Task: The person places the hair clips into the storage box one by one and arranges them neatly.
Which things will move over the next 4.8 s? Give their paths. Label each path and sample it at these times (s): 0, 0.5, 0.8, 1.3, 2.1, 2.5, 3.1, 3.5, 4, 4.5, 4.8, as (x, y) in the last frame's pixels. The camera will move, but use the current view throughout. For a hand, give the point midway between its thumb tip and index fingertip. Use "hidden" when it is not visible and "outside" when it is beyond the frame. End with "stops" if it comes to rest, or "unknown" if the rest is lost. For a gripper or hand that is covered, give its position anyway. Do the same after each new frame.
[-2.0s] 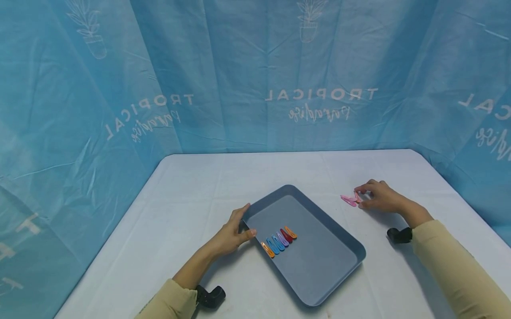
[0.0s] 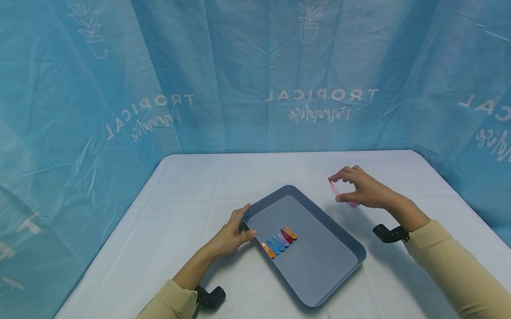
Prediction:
light pink hair clip: (335, 190) (317, 196) (306, 205) (296, 216) (295, 228) stops
right hand: (326, 190) (309, 197) (298, 205) (289, 216) (287, 228) (287, 231) (286, 232) (286, 232) (287, 228) (294, 212) (302, 202)

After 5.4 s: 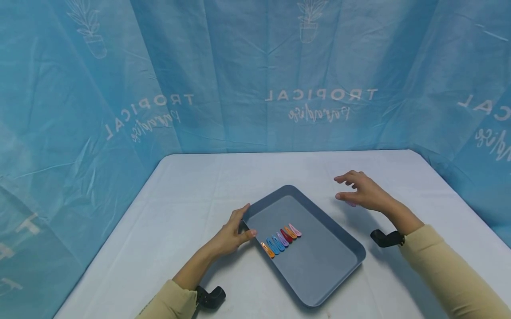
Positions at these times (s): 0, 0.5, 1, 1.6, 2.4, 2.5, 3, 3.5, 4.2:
orange hair clip: (357, 198) (357, 198) (357, 198) (358, 198) (358, 199) (358, 199) (359, 199) (349, 194) (322, 197)
right hand: (328, 189) (344, 190) (350, 195) (349, 198) (350, 198) (350, 198) (351, 198) (341, 193) (315, 196)

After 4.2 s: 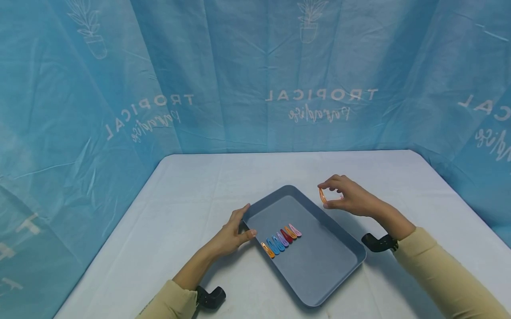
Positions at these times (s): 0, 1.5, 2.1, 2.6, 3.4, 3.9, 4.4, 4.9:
orange hair clip: (323, 197) (302, 220) (300, 227) stops
right hand: (315, 196) (293, 220) (291, 225) (291, 227) (291, 227) (293, 220) (306, 201) (322, 197)

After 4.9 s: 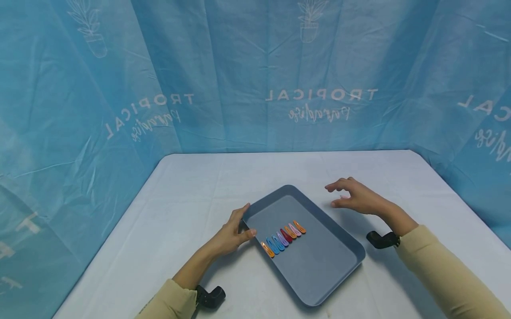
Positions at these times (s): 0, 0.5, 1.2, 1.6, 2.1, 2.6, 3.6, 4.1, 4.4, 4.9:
right hand: (322, 197) (331, 202) (335, 205) (339, 202) (345, 200) (345, 203) (350, 197) (345, 197) (341, 197) (338, 197)

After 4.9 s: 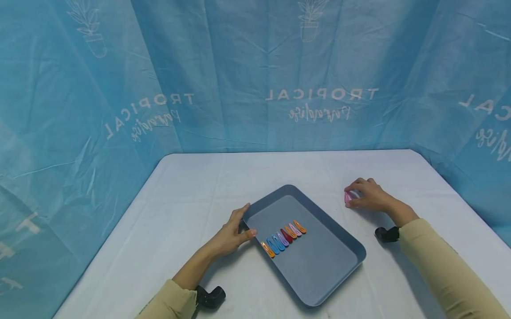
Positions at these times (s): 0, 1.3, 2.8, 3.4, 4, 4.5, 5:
hot pink hair clip: (347, 199) (335, 193) (307, 215) (305, 220) (304, 224) stops
right hand: (339, 197) (328, 193) (300, 213) (296, 220) stops

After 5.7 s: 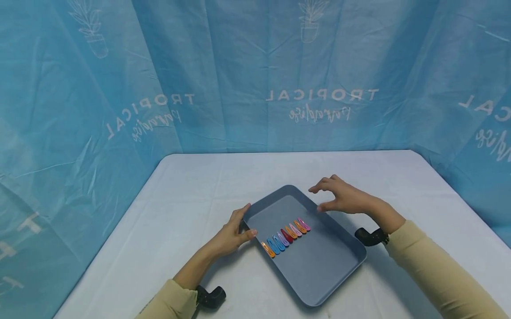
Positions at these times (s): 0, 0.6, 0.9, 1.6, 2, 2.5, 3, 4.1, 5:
light pink hair clip: (353, 197) (353, 197) (353, 197) (353, 197) (353, 197) (354, 198) (353, 198) (349, 196) (325, 190)
right hand: (307, 200) (326, 190) (336, 189) (351, 190) (355, 193) (350, 195) (346, 197) (343, 193) (316, 190)

